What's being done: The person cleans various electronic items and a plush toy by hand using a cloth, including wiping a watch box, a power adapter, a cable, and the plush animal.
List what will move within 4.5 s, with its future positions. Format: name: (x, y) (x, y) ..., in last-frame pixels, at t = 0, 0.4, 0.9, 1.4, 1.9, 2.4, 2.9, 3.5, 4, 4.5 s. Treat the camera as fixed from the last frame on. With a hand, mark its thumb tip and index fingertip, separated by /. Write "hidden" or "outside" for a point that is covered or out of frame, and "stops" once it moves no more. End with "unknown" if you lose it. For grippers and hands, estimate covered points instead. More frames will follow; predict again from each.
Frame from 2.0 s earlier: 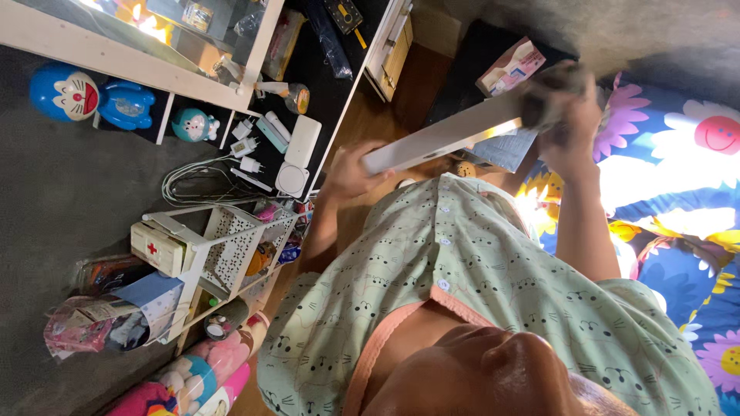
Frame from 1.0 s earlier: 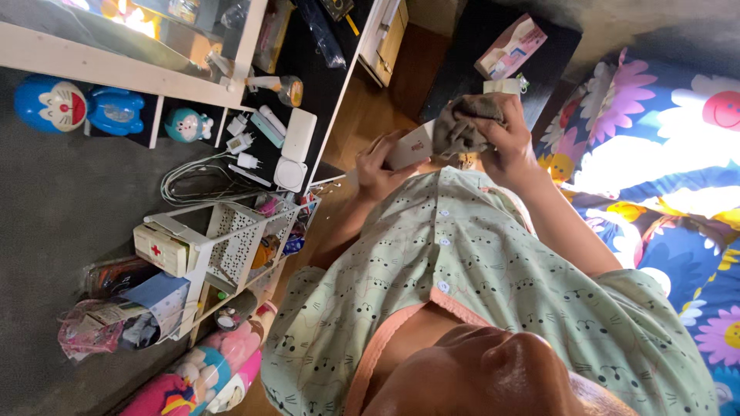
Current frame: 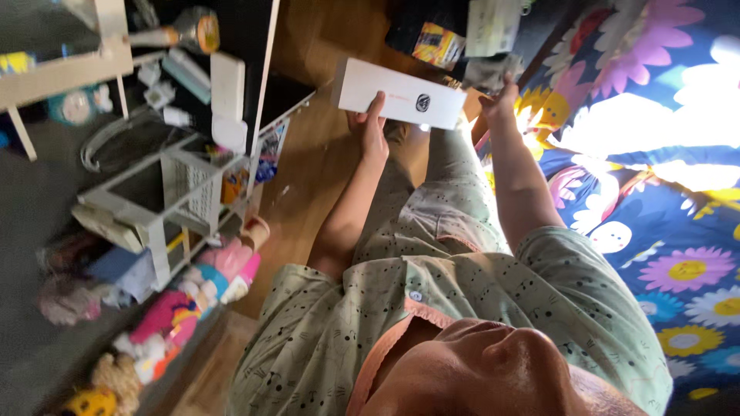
long white watch box: (401, 95) (406, 103) (345, 203) (320, 259) (279, 210) (252, 189) hidden hidden hidden hidden
gray cleaning cloth: (488, 73) (498, 91) stops
left hand: (381, 98)/(359, 87) (379, 117)/(366, 114) (338, 226)/(335, 224) (313, 291)/(315, 286) (293, 276)/(286, 269) (244, 269)/(234, 260) (251, 253)/(255, 243) (247, 251)/(249, 241) (307, 266)/(281, 265) (442, 186)/(417, 158)
right hand: (514, 50)/(498, 51) (488, 72)/(461, 78) (381, 183)/(371, 173) (349, 223)/(349, 225) (318, 203)/(321, 196) (251, 200)/(253, 177) unknown

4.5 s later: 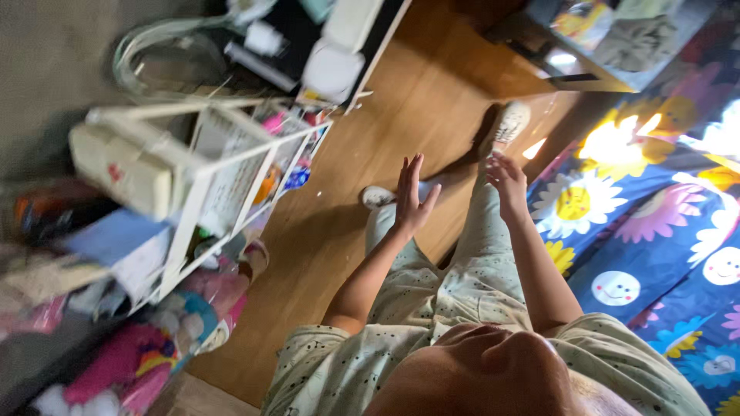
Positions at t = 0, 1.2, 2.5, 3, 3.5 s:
gray cleaning cloth: (636, 44) (602, 70) (591, 97) (618, 99) (586, 90)
yellow battery pack: (582, 21) (582, 21) (523, 62) (549, 74) (532, 129)
pale yellow pouch with ring: (647, 7) (647, 7) (588, 52) (619, 49) (560, 56)
left hand: (439, 186)/(419, 156) (525, 93)/(510, 74) (518, 81)/(503, 84) (539, 93)/(530, 87) (530, 145)/(517, 140)
right hand: (493, 167)/(490, 156) (630, 78)/(636, 71) (606, 76)/(611, 75) (638, 74)/(644, 69) (588, 65)/(588, 59)

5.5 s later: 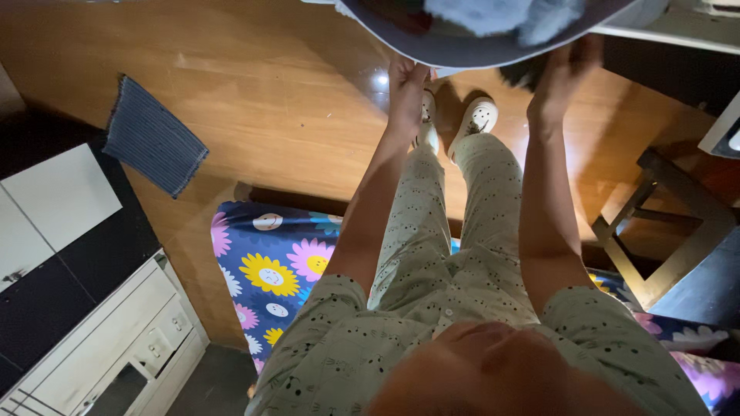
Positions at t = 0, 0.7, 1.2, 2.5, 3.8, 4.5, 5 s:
gray cleaning cloth: (523, 72) (510, 39) (501, 15) outside outside outside (726, 132)
white power bank: hidden hidden hidden outside (673, 74) (536, 125) (632, 159)
left hand: (429, 56)/(426, 48) (446, 47)/(449, 41) (428, 72)/(420, 52) (601, 40)/outside (579, 133)/(581, 58) (499, 162)/(475, 93) (568, 176)/(547, 115)

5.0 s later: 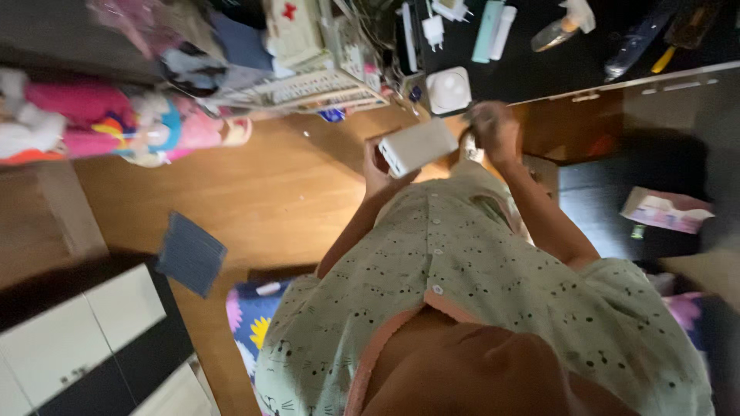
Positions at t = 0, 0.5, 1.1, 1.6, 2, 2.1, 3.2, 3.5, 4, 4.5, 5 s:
gray cleaning cloth: (480, 124) (538, 96) (609, 72) stops
white power bank: (417, 147) (459, 152) (464, 153) (409, 114) (395, 74) (405, 79) hidden hidden hidden hidden hidden
white rounded square case: (449, 89) (449, 89) (449, 89) (449, 89) (449, 89) (449, 89) (449, 89) (449, 89) (449, 89) (438, 50) (441, 47)
left hand: (422, 172)/(392, 137) (464, 171)/(435, 146) (469, 176)/(439, 150) (398, 134)/(377, 115) (379, 108)/(357, 90) (375, 106)/(350, 85) (369, 104)/(355, 93) (368, 107)/(368, 102) (398, 119)/(383, 100) (430, 93)/(419, 74) (428, 77)/(427, 76)
right hand: (473, 119)/(474, 111) (528, 92)/(546, 80) (496, 135)/(481, 142) (439, 114)/(433, 113) (410, 79)/(420, 71) (407, 76)/(420, 66) (390, 83)/(392, 70) (386, 82)/(385, 70) (430, 100)/(427, 83) (461, 72)/(469, 56) (476, 60)/(490, 39)

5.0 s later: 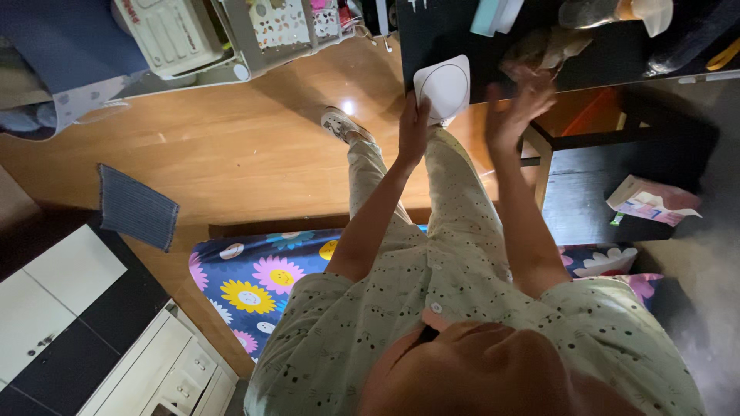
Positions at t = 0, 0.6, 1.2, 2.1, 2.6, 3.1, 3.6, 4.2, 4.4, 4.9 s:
gray cleaning cloth: (546, 53) (446, 107) (500, 89) (500, 89) (500, 89) (500, 89) (500, 89) (500, 89) (500, 89) (512, 68)
white rounded square case: (443, 88) (443, 97) (393, 109) hidden hidden hidden hidden hidden hidden hidden
light blue rectangular device: (486, 16) (486, 16) (486, 16) (486, 16) (486, 16) (486, 16) (486, 16) outside (450, 12) (464, 33)
white tube: (508, 15) (508, 15) (508, 15) (508, 15) (508, 15) (508, 15) (508, 15) outside (473, 11) (481, 34)
left hand: (427, 101)/(428, 94) (419, 118)/(421, 104) (379, 111)/(388, 104) (332, 97)/(316, 76) (325, 93)/(313, 73) (329, 93)/(319, 75) (357, 96)/(352, 74) (421, 71)/(410, 51) (432, 74)/(418, 52) (466, 67)/(443, 37)
right hand: (492, 85)/(515, 67) (454, 115)/(475, 92) (422, 130)/(427, 111) (386, 54)/(381, 54) (375, 51)/(376, 46) (355, 68)/(362, 64) (420, 76)/(416, 63) (451, 31)/outside (453, 50)/(469, 12) (504, 93)/(512, 69)

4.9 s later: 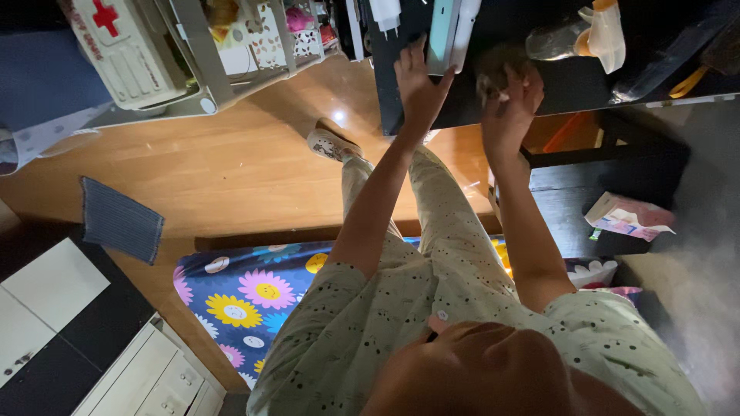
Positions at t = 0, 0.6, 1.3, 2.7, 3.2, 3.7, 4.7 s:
gray cleaning cloth: (499, 72) (512, 89) (512, 89) (512, 89) (512, 89) (532, 131) (448, 324)
light blue rectangular device: (442, 35) (419, 65) (317, 140) (322, 104) (419, 133) (451, 120) (434, 130)
white tube: (465, 32) (471, 19) (349, 144) hidden hidden hidden hidden
left hand: (450, 68)/(424, 35) (413, 101)/(407, 90) (317, 170)/(317, 158) (296, 115)/(306, 113) (403, 147)/(409, 141) (441, 144)/(444, 140) (413, 169)/(441, 170)
right hand: (490, 96)/(498, 71) (452, 59)/(455, 38) (355, 163)/(353, 145) (334, 97)/(329, 79) (497, 118)/(507, 97) (526, 108)/(536, 101) (458, 207)/(434, 212)

